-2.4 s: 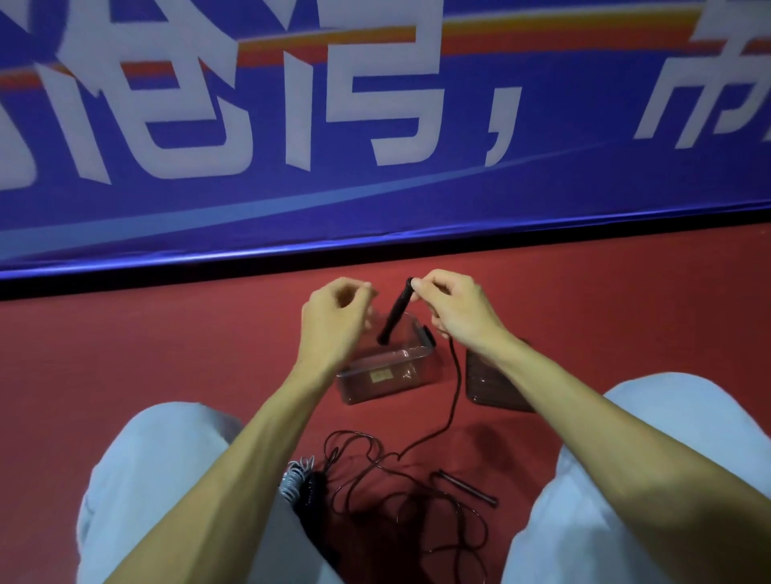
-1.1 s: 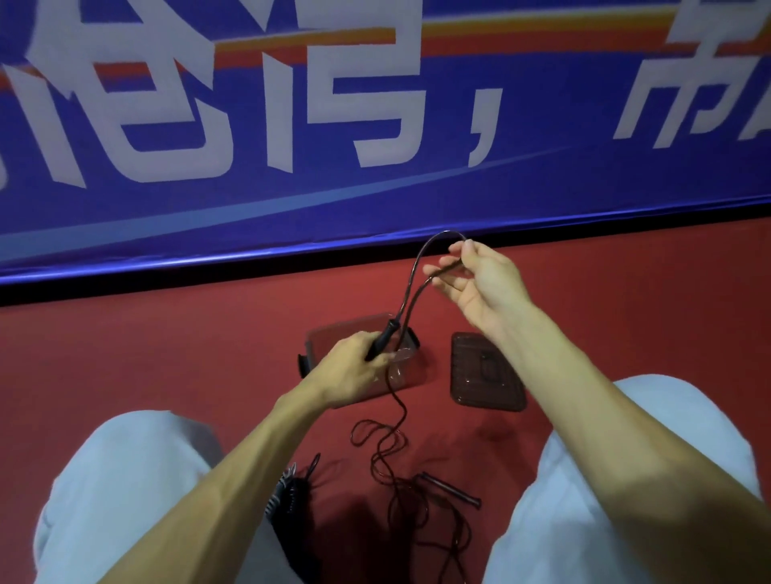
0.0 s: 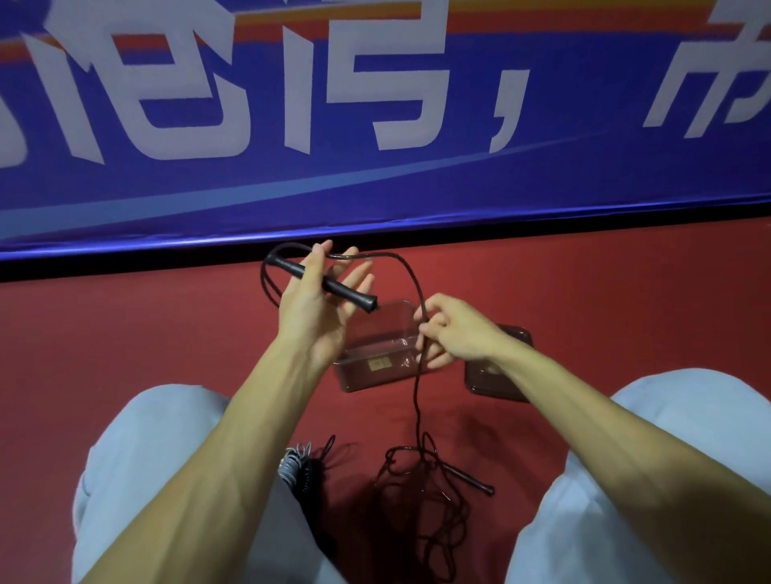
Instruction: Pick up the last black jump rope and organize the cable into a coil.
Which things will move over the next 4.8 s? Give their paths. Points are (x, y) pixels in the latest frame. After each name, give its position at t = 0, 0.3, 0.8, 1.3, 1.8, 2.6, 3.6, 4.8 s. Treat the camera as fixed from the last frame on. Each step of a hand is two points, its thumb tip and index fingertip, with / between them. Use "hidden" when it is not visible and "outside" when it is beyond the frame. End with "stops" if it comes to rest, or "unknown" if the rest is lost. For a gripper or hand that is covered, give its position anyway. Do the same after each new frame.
black jump rope: (330, 285) (372, 303) (385, 309) (316, 285) (342, 290) (389, 315) (355, 300) (414, 347)
left hand: (323, 245)/(338, 244) (392, 296)/(402, 287) (410, 304)/(421, 312) (313, 246)/(318, 250) (346, 253)/(355, 254) (408, 323)/(425, 316) (369, 259)/(378, 255) (432, 358)/(420, 373)
right hand: (422, 325)/(415, 322) (443, 267)/(437, 256) (455, 264)/(443, 266) (419, 380)/(405, 350) (407, 350)/(416, 333) (450, 266)/(440, 242) (436, 336)/(406, 328) (488, 263)/(480, 263)

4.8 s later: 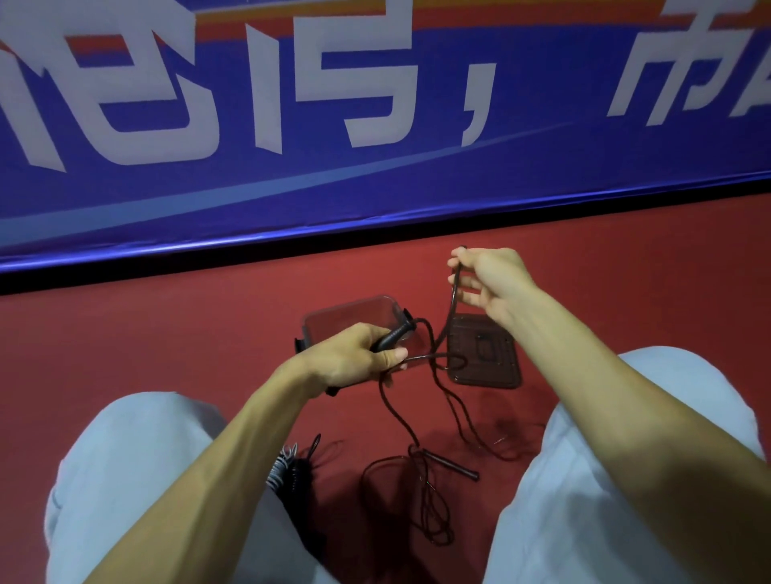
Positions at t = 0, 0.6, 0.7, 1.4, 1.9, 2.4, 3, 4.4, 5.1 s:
black jump rope: (388, 341) (373, 320) (379, 320) (326, 288) (341, 299) (375, 316) (327, 309) (346, 294) (290, 306)
left hand: (406, 351)/(394, 366) (397, 320)/(408, 318) (407, 323)/(417, 323) (358, 273)/(357, 284) (366, 290)/(373, 295) (400, 316)/(410, 328) (330, 259)/(342, 262) (375, 285)/(381, 286) (286, 265)/(291, 266)
right hand: (456, 255)/(448, 255) (431, 251)/(421, 250) (426, 251)/(415, 251) (380, 316)/(387, 336) (421, 254)/(414, 263) (479, 229)/(472, 231) (411, 327)/(380, 319) (429, 266)/(420, 263) (391, 302)/(378, 309)

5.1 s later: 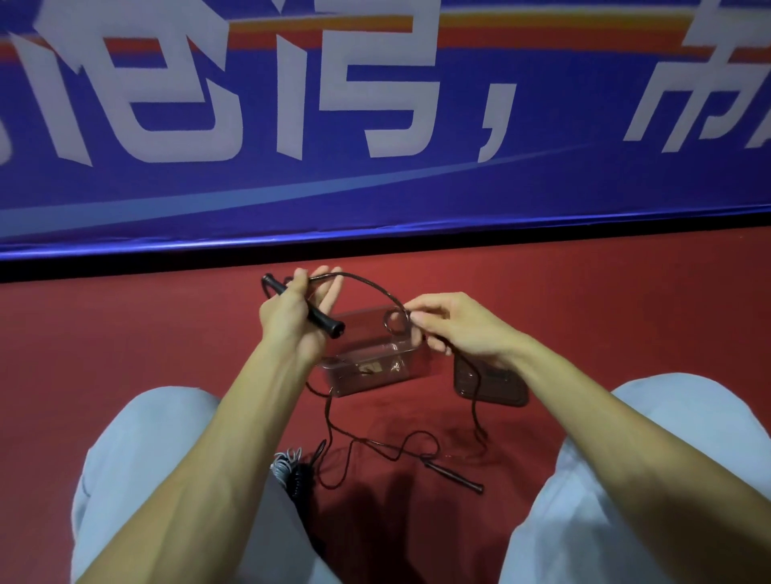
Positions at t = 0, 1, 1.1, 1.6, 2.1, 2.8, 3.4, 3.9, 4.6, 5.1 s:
black jump rope: (312, 311) (406, 346) (412, 351) (369, 322) (354, 311) (400, 328) (350, 317) (349, 316) (410, 319) (412, 321)
left hand: (310, 270)/(316, 272) (429, 362)/(439, 354) (437, 368)/(446, 362) (396, 292)/(396, 291) (347, 269)/(362, 275) (426, 332)/(432, 331) (362, 272)/(363, 275) (349, 270)/(362, 280) (424, 321)/(421, 334) (417, 327)/(400, 316)
right hand: (411, 313)/(398, 319) (457, 262)/(448, 264) (467, 262)/(457, 261) (447, 317)/(420, 311) (428, 310)/(419, 305) (477, 256)/(474, 255) (413, 344)/(406, 343) (439, 329)/(430, 327) (451, 290)/(448, 289) (436, 271)/(428, 295)

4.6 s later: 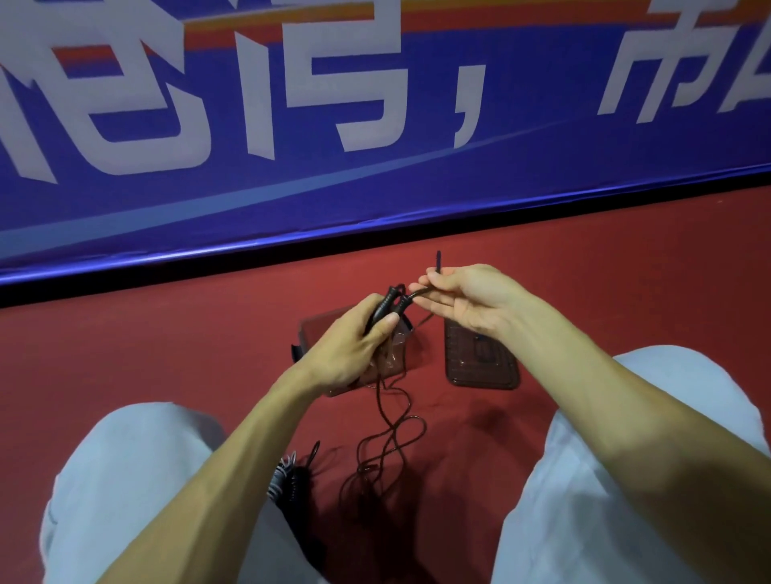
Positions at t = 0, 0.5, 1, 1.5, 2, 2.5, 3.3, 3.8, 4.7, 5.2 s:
black jump rope: (383, 313) (385, 315) (380, 325) (392, 305) (371, 275) (292, 262) (388, 324) (391, 316) (355, 303) (396, 340)
left hand: (397, 314)/(394, 327) (390, 320)/(374, 311) (389, 334)/(370, 325) (407, 322)/(397, 329) (384, 286)/(372, 309) (311, 256)/(319, 265) (389, 299)/(369, 344) (373, 289)/(383, 310) (344, 291)/(335, 321) (383, 308)/(361, 351)
right hand: (423, 279)/(420, 279) (406, 261)/(400, 287) (390, 304)/(417, 335) (407, 255)/(436, 276) (402, 238)/(411, 291) (367, 357)/(376, 369) (416, 280)/(408, 282) (406, 275)/(411, 279) (390, 338)/(386, 342) (402, 297)/(400, 303)

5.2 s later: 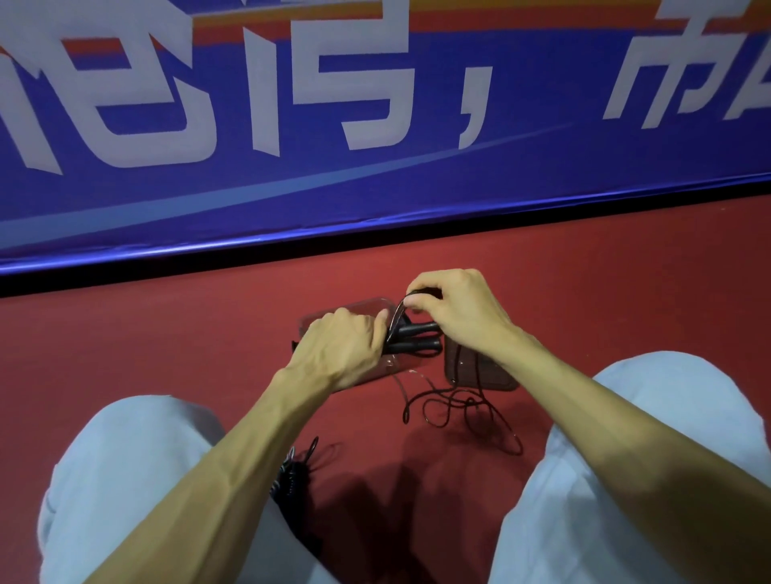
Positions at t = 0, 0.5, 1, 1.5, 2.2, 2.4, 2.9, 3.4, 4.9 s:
black jump rope: (398, 338) (401, 326) (398, 299) (366, 275) (394, 348) (403, 357) (369, 275) (362, 286) (401, 332)
left hand: (386, 306)/(363, 348) (407, 315)/(391, 316) (393, 324)/(405, 275) (368, 286)/(360, 296) (389, 367)/(373, 350) (416, 379)/(407, 360) (365, 280)/(369, 289) (366, 298)/(359, 290) (394, 353)/(405, 347)
right hand: (405, 296)/(403, 301) (408, 296)/(413, 313) (434, 265)/(428, 287) (409, 343)/(417, 346) (407, 305)/(399, 299) (401, 296)/(410, 303) (416, 275)/(405, 296) (405, 338)/(394, 332) (411, 304)/(415, 308)

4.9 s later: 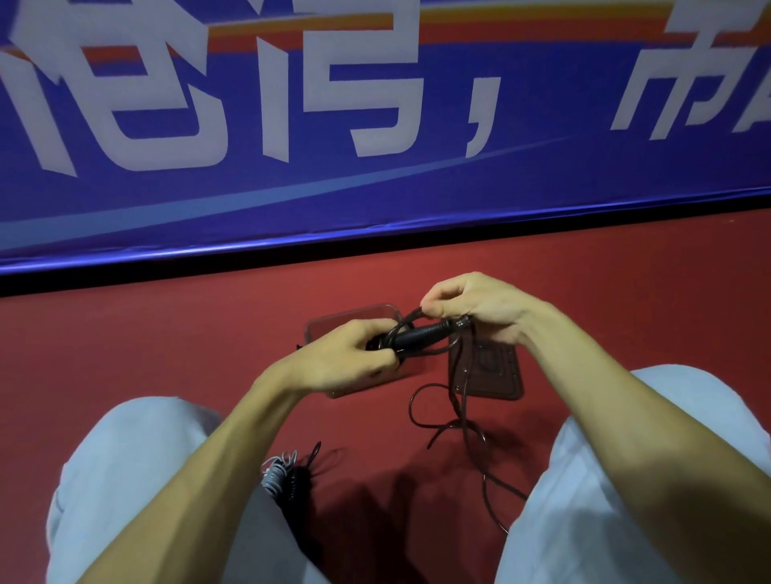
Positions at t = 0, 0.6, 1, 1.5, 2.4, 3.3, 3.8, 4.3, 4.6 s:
black jump rope: (406, 340) (384, 298) (358, 300) (348, 294) (411, 336) (384, 320) (388, 317) (363, 306) (389, 353)
left hand: (399, 360)/(410, 354) (382, 311)/(397, 293) (362, 312)/(359, 297) (349, 303)/(344, 291) (412, 349)/(406, 356) (394, 325)/(395, 317) (396, 322)/(392, 311) (370, 311)/(357, 302) (397, 365)/(379, 346)
right hand: (417, 312)/(421, 316) (413, 306)/(401, 323) (427, 359)/(416, 364) (392, 322)/(395, 342) (428, 300)/(419, 301) (414, 284)/(415, 309) (421, 274)/(418, 314) (418, 367)/(409, 358) (426, 340)/(406, 351)

